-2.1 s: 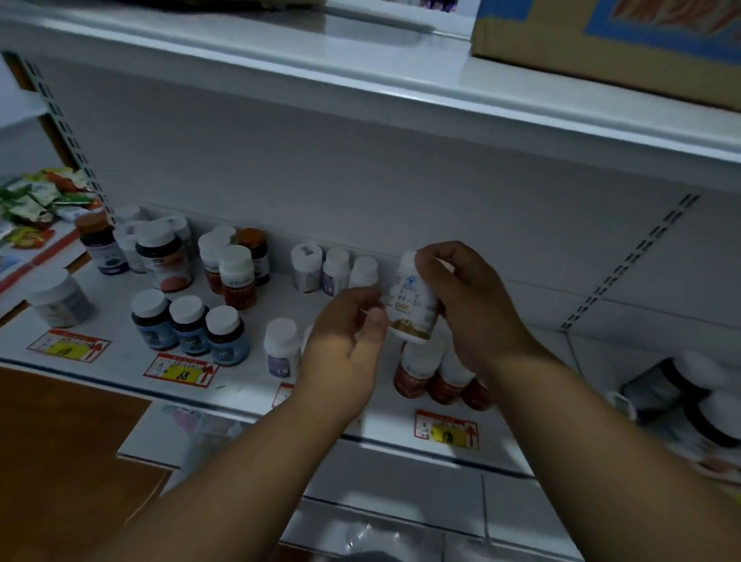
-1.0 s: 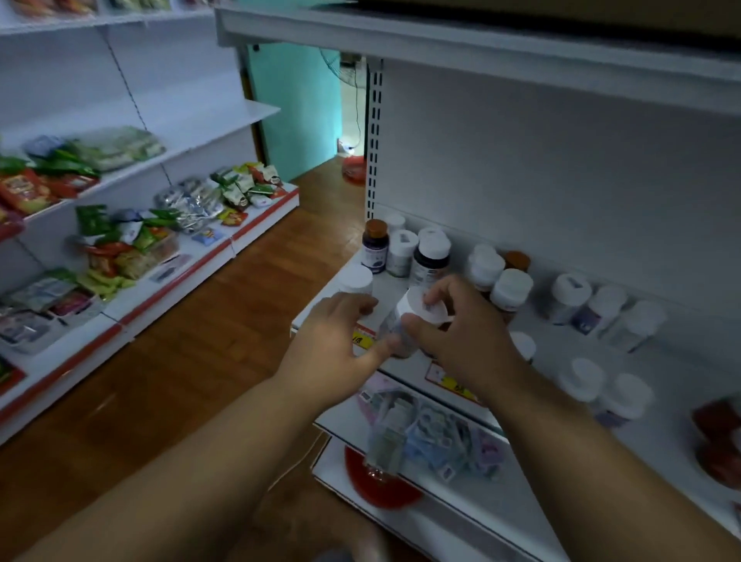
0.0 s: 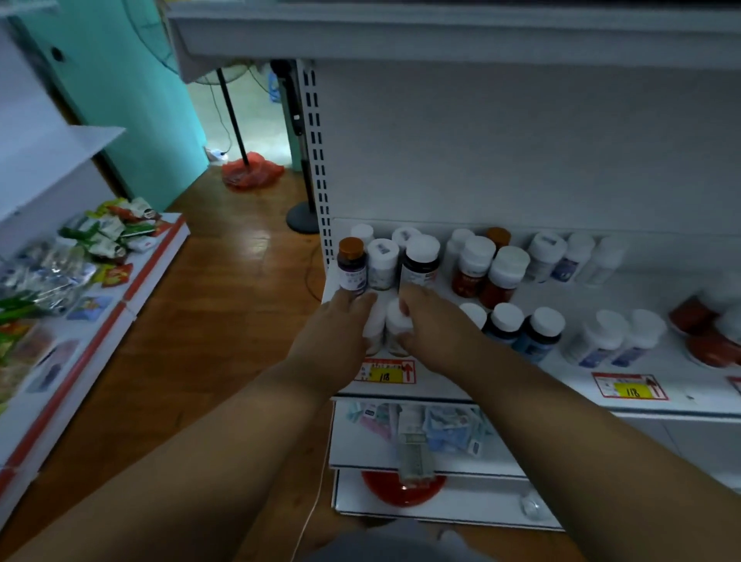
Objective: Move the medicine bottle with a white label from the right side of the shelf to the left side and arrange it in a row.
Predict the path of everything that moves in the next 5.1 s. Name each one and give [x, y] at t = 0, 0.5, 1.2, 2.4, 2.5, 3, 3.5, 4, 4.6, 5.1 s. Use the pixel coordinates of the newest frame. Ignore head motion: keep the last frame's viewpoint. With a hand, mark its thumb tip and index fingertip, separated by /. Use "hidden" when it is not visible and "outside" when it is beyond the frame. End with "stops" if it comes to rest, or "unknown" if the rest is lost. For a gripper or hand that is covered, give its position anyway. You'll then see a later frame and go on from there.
small white bottle with white and purple label: [573, 257] [573, 257] [573, 263] [675, 347] [679, 344] [686, 344] stops
small white bottle with white and purple label: [606, 261] [606, 261] [606, 261] [606, 261] [606, 261] [610, 270] [597, 308] [612, 303] stops
white bottle with white label and blue logo: [543, 256] [543, 256] [543, 256] [543, 256] [543, 256] [543, 256] [543, 256] [543, 258] [575, 233] [718, 273]
left hand: [368, 336]/[371, 285] [476, 313]/[472, 273] [624, 312]/[613, 281] [656, 345]/[632, 307] [655, 346]/[632, 308] [647, 328]/[634, 306] [630, 351]/[627, 333] [621, 347]/[621, 325] [636, 295]/[613, 267] [740, 282]/[700, 266]
right hand: [398, 333]/[402, 311] [512, 279]/[525, 274] [583, 253]/[585, 239] [676, 340]/[653, 309] [672, 334]/[653, 300] [606, 268]/[601, 249] [573, 301]/[582, 295] [563, 249]/[558, 242] [599, 214]/[601, 205] outside/[737, 234]

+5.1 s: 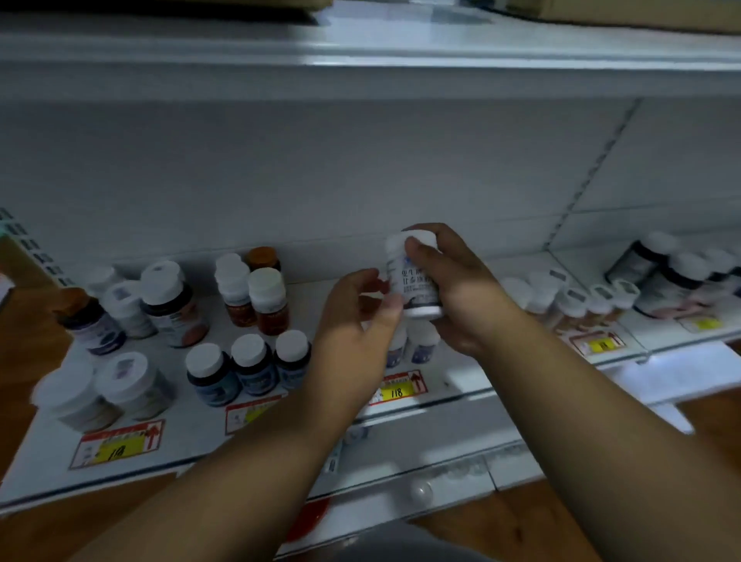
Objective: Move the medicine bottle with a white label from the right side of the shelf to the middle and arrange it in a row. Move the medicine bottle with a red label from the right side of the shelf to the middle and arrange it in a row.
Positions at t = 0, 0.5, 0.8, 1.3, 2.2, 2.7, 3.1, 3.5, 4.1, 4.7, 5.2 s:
white bottle with white label and blue logo: [413, 275] [707, 396] outside outside outside outside outside outside hidden hidden hidden
left hand: [394, 289]/[383, 274] [693, 405]/[670, 362] outside outside outside outside outside outside outside outside outside/[713, 341]
right hand: [407, 242]/[401, 239] [715, 342]/[684, 336] outside outside outside outside outside outside outside outside outside

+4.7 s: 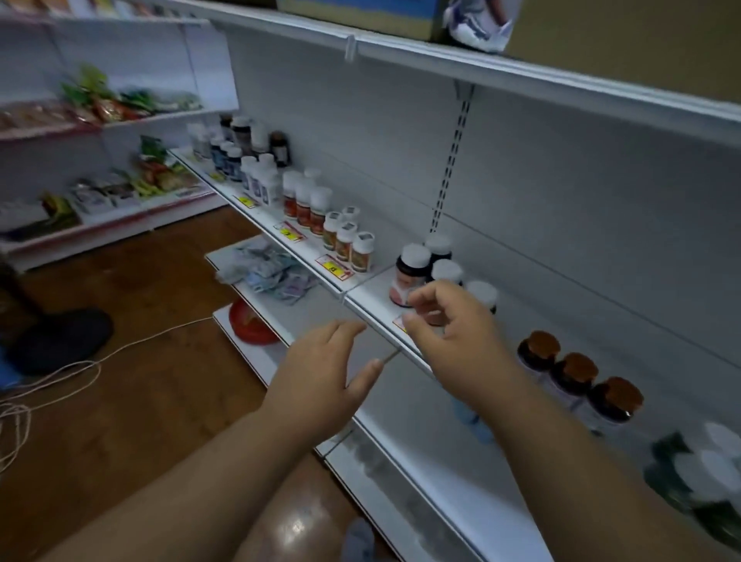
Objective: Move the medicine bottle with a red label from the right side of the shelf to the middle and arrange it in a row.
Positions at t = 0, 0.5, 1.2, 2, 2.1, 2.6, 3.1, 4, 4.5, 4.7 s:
red-label bottle with white cap: hidden hidden [199, 104] [230, 105] [215, 95] [187, 103] [284, 120] [299, 162] stops
left hand: [383, 357]/[367, 319] [305, 235]/[296, 218] [193, 144]/[196, 137] [207, 113]/[216, 110] [198, 101]/[217, 105] [201, 131]/[236, 131] [287, 167]/[308, 144] [288, 165]/[301, 142] [223, 120]/[230, 118] [215, 123]/[225, 118]
right hand: [405, 314]/[408, 307] [309, 198]/[308, 195] [203, 122]/[204, 120] [239, 86]/[247, 91] [230, 72]/[236, 80] [208, 96]/[226, 99] [305, 121]/[313, 115] [316, 152]/[319, 157] [246, 123]/[245, 122] [249, 135]/[255, 133]

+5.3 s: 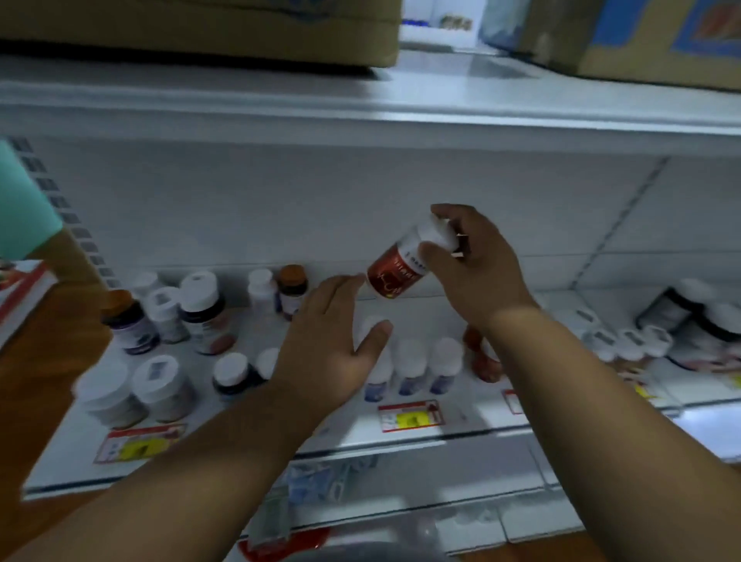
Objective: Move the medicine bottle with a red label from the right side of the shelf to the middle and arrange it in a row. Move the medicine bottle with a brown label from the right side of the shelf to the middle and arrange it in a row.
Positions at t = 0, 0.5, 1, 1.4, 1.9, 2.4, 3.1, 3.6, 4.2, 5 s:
red-label bottle with white cap: [410, 258] [591, 268] [536, 316] [535, 320] hidden hidden [552, 310] stops
dark purple bottle with brown cap: [293, 291] [293, 291] [293, 291] [293, 291] [293, 291] [293, 291] [296, 296] [323, 295] [608, 371] outside
left hand: [387, 318]/[361, 275] [577, 336]/[547, 275] [585, 353]/[538, 291] [569, 353]/[527, 287] [571, 362]/[533, 290] [539, 334]/[486, 267] [285, 340]/[254, 300] [302, 330]/[270, 280] [640, 407]/[577, 330] outside
right hand: [426, 245]/[432, 207] [601, 260]/[606, 228] [542, 300]/[535, 293] [541, 303]/[532, 301] [537, 299]/[542, 310] [514, 267]/[505, 262] [296, 291]/[296, 289] [320, 254]/[323, 257] [645, 303]/[633, 324] outside

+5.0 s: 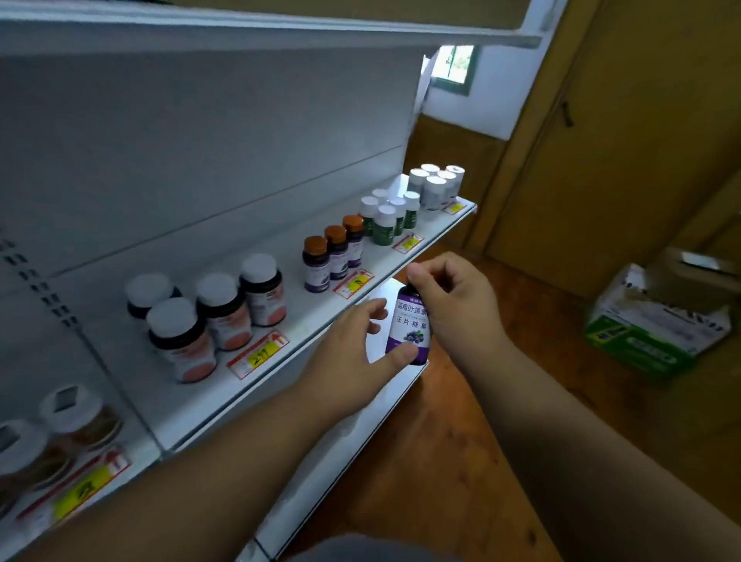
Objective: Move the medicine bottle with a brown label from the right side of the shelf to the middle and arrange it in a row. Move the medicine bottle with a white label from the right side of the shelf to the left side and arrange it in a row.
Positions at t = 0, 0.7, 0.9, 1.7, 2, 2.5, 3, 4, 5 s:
dark purple bottle with brown cap: [411, 323] [362, 178] [337, 178] [307, 229] [320, 227] [348, 223] hidden hidden hidden
left hand: [413, 344]/[389, 298] [353, 205]/[337, 207] [332, 242]/[324, 234] [327, 267]/[317, 242] [332, 266]/[313, 239] [256, 418]/[219, 400] outside unknown
right hand: [410, 266]/[414, 280] [349, 147]/[353, 154] [313, 155]/[318, 158] [289, 234]/[292, 233] [284, 214]/[276, 216] [206, 381]/[194, 379] outside unknown

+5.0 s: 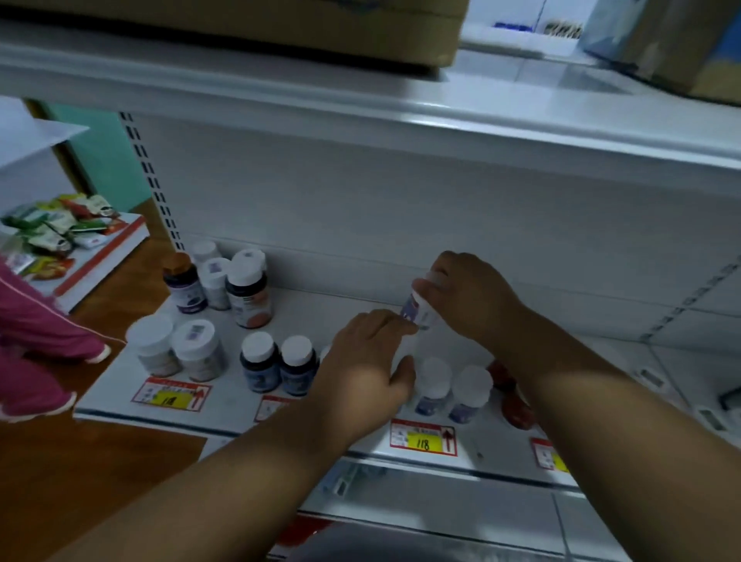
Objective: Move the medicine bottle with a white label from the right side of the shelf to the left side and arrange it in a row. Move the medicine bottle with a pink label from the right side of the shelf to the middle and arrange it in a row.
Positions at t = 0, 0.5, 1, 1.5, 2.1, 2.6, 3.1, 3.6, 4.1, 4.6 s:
small white bottle with white and purple label: [421, 302] [438, 340] [442, 348] [442, 348] [442, 348] [442, 348] [442, 348] hidden hidden hidden
dark bottle with pink label and white cap: [249, 292] [249, 292] [249, 292] [249, 292] [248, 292] [307, 266] outside outside outside outside
left hand: [407, 354]/[408, 325] [466, 394]/[419, 315] [461, 392]/[419, 314] [439, 390]/[394, 304] [225, 326]/[212, 273] [281, 290]/[275, 240] outside/[687, 376] outside outside outside
right hand: [417, 280]/[437, 283] [426, 329]/[437, 331] [464, 393]/[449, 348] [436, 336]/[443, 318] [238, 294]/[242, 258] [306, 221]/[328, 220] outside outside outside outside

